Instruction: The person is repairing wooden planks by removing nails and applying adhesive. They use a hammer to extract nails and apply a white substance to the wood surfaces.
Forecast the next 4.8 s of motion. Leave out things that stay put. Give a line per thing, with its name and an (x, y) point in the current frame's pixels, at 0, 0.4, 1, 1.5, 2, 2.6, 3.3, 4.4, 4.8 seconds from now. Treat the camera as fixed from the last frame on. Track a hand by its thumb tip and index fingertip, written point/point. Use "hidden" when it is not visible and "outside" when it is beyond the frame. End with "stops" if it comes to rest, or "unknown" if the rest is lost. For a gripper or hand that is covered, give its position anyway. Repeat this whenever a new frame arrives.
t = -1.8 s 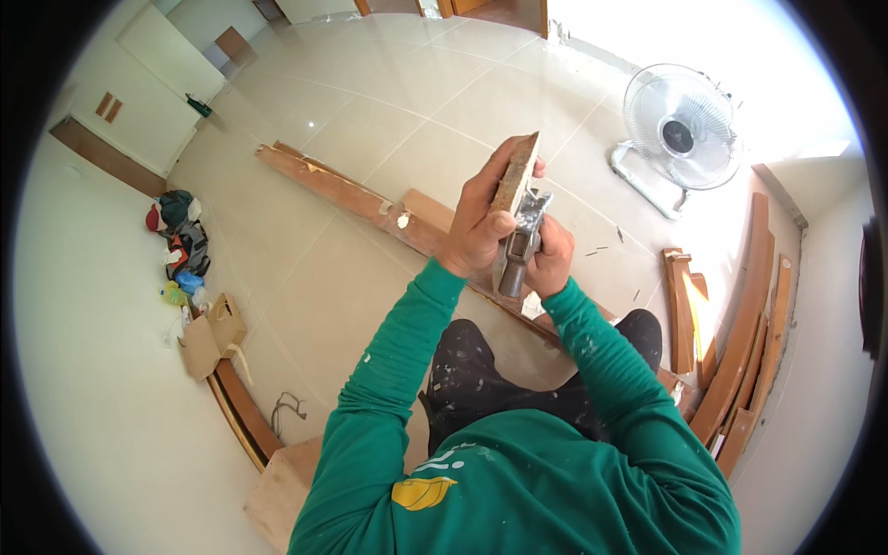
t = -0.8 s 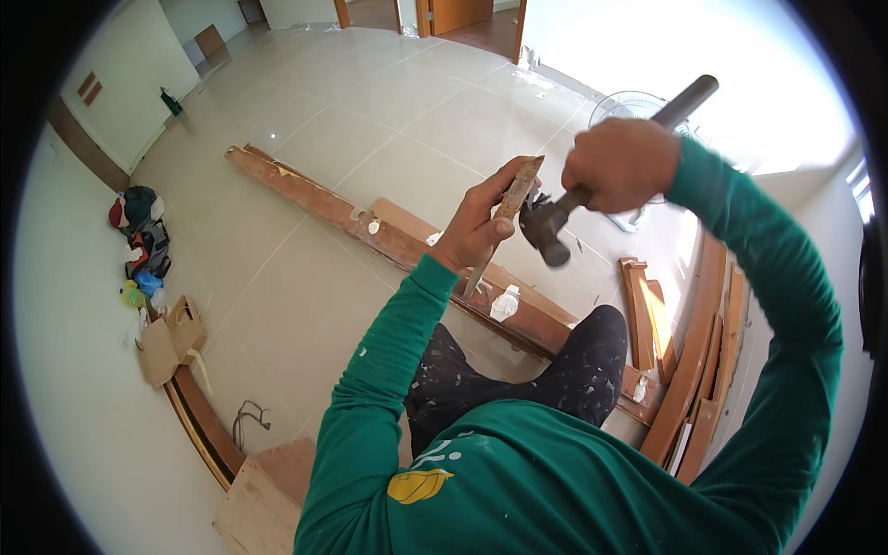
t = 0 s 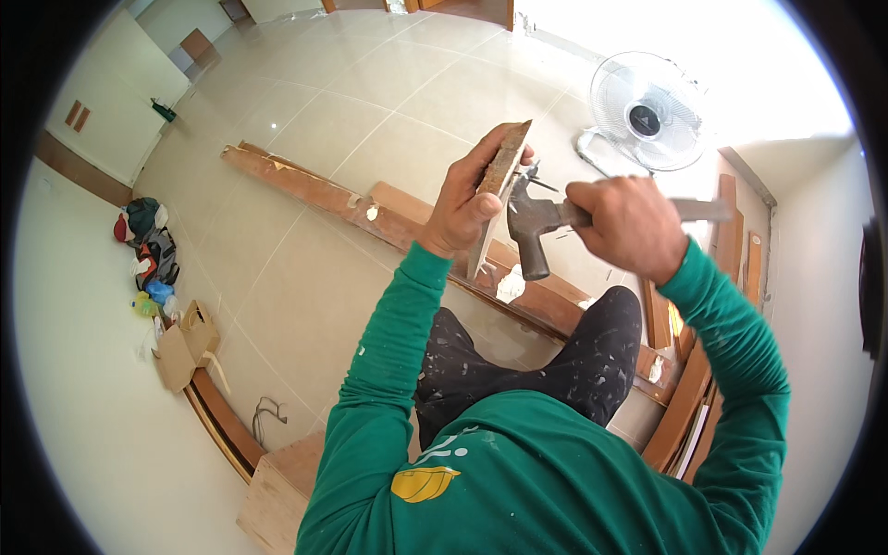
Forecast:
claw hammer: (608, 214) (536, 239) (640, 184) (596, 176) (490, 227) (577, 115) (488, 222) (580, 260) (601, 279)
short thin brown plank: (497, 194) (514, 197) (508, 218) (461, 205) (452, 185) (480, 211) (438, 188) (404, 233) (371, 254)
left hand: (493, 204)/(514, 127) (511, 214)/(529, 133) (519, 241)/(534, 149) (449, 223)/(476, 131) (432, 210)/(464, 127) (471, 225)/(503, 134) (421, 213)/(448, 129) (390, 222)/(343, 151) (282, 225)/(255, 210)
right hand: (585, 215)/(587, 211) (514, 235)/(520, 225) (620, 211)/(609, 203) (564, 190)/(571, 186) (482, 232)/(483, 216) (576, 173)/(583, 160) (475, 225)/(476, 213) (557, 265)/(554, 259) (579, 279)/(576, 275)

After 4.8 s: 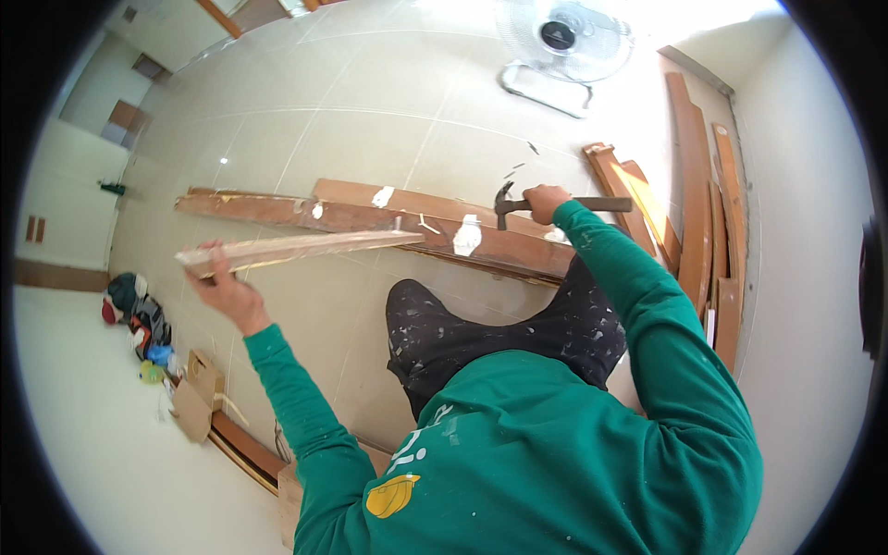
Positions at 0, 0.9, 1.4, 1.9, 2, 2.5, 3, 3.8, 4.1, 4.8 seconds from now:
claw hammer: (559, 205) (534, 246) stops
short thin brown plank: (305, 248) (331, 288) (335, 317) (349, 333) (355, 332) (400, 262) (650, 194) stops
thick brown plank with pale underside: (727, 323) (727, 323) (727, 323) (727, 323) (727, 323) (727, 323) (727, 323) (727, 323) (727, 323) (761, 343)
left hand: (215, 250)/(192, 245) (172, 311)/(179, 280) (191, 355)/(192, 306) (223, 376)/(223, 342) (222, 376)/(225, 347) (243, 279)/(261, 278) (433, 153)/(433, 160) (329, 330)/(315, 324) (332, 317)/(318, 305) (349, 280)/(340, 263)
right hand: (536, 212)/(533, 208) (518, 250)/(515, 236) (463, 280)/(464, 280) (461, 286)/(463, 285) (461, 286)/(461, 279) (521, 253)/(530, 235) (692, 281)/(700, 290) (667, 235)/(668, 250) (666, 240)/(670, 247) (711, 362)/(734, 347)

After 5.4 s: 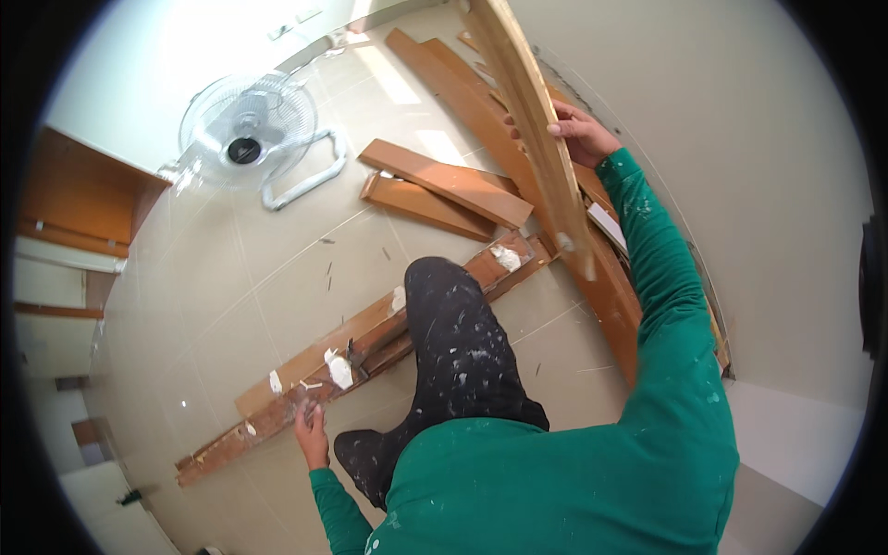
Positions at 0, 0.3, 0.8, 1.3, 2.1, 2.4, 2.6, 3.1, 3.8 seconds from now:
claw hammer: (380, 343) (380, 343) (380, 343) (380, 343) (370, 344) (319, 385) (317, 465) (291, 514) (303, 515)
thick brown plank with pale underside: (538, 132) (444, 166) (292, 374) (271, 510) (298, 519) (285, 521) (282, 525) (267, 520) (263, 523)
left hand: (317, 409)/(307, 400) (330, 397)/(325, 383) (315, 461)/(268, 435) outside (311, 535)/(269, 529) (293, 527)/(253, 527) (278, 541)/(247, 531) (262, 518)/(233, 498) (267, 512)/(234, 488)
right hand: (551, 131)/(518, 103) (478, 101)/(429, 95) (331, 276)/(307, 274) (363, 401)/(353, 395) (379, 335)/(373, 324) (333, 368)/(324, 355) (321, 437)/(326, 432) (289, 451)/(301, 460) (303, 448)/(317, 462)

